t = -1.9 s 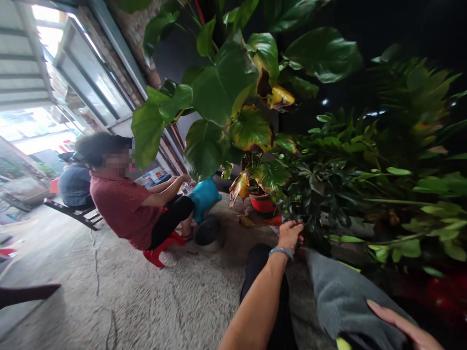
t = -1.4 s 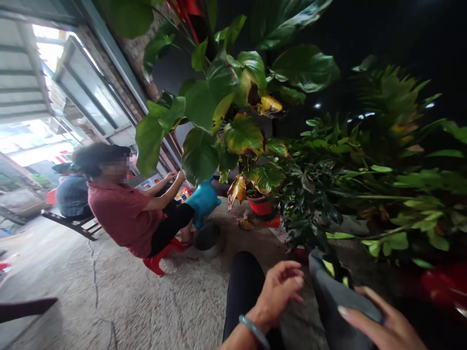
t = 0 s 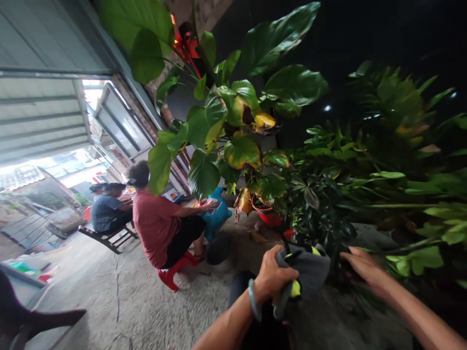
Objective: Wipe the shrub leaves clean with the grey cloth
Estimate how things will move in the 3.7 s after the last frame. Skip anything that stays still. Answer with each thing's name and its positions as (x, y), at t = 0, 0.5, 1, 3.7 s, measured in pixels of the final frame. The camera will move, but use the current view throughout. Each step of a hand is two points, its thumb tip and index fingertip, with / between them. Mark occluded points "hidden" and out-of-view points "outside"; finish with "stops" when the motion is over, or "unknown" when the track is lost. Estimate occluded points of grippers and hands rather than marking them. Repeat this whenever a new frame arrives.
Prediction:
grey cloth with yellow-green patches: (303, 272) (305, 276) (311, 273) (326, 264)
left hand: (295, 265)/(289, 253) (299, 269)/(295, 255) (301, 267)/(295, 254) (313, 265)/(314, 242)

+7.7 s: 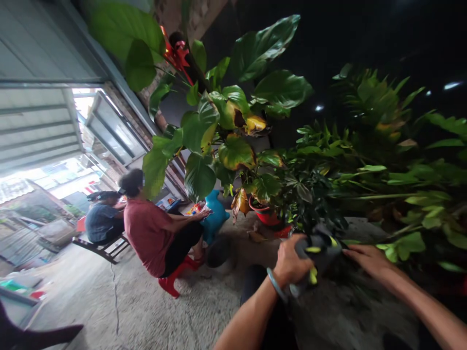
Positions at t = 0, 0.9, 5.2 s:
grey cloth with yellow-green patches: (317, 257) (289, 213) (310, 263)
left hand: (307, 259)/(305, 237) (289, 231)/(281, 213) (306, 272)/(302, 259)
right hand: (339, 252)/(348, 259) (344, 251)/(346, 262) (315, 230)/(319, 234)

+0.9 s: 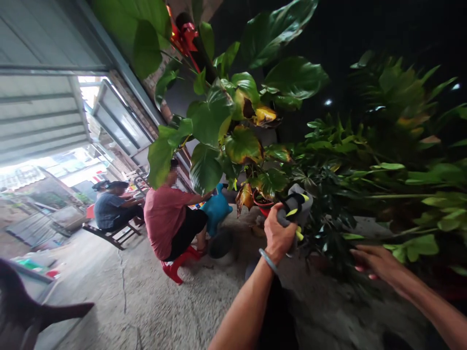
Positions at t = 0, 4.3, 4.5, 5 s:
grey cloth with yellow-green patches: (295, 209) (314, 260) (294, 236) (305, 236)
left hand: (294, 227)/(286, 208) (310, 268)/(306, 255) (287, 241)/(286, 226) (296, 243)/(295, 228)
right hand: (349, 249)/(351, 260) (320, 228)/(325, 232) (328, 228)/(323, 223) (341, 228)/(334, 220)

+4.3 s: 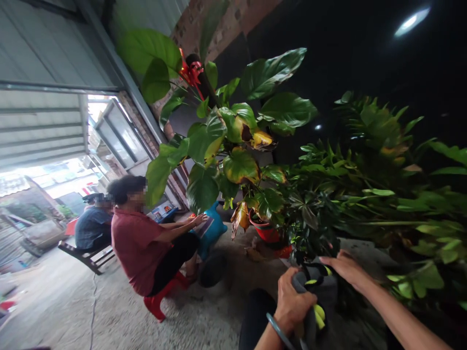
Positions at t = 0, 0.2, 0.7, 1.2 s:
grey cloth with yellow-green patches: (317, 293) (294, 264) (305, 264) (309, 261)
left hand: (312, 304)/(308, 286) (287, 269)/(285, 251) (296, 272)/(294, 254) (296, 270)/(294, 249)
right hand: (321, 254)/(326, 259) (329, 254)/(323, 249) (342, 255)/(335, 245) (344, 255)/(335, 245)

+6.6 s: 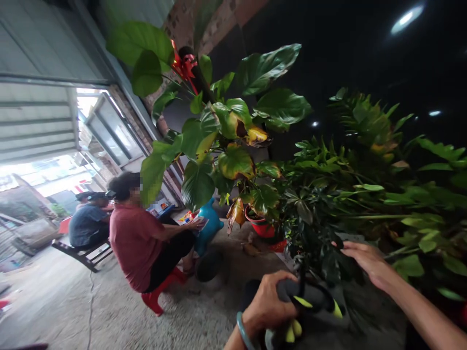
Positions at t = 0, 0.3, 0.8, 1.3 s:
grey cloth with yellow-green patches: (304, 301) (275, 235) (320, 306) (340, 280)
left hand: (295, 313)/(300, 291) (270, 247)/(266, 231) (309, 309)/(316, 295) (334, 310)/(325, 263)
right hand: (340, 250)/(335, 245) (338, 251)/(335, 246) (337, 248)/(334, 244) (337, 307)/(321, 291)

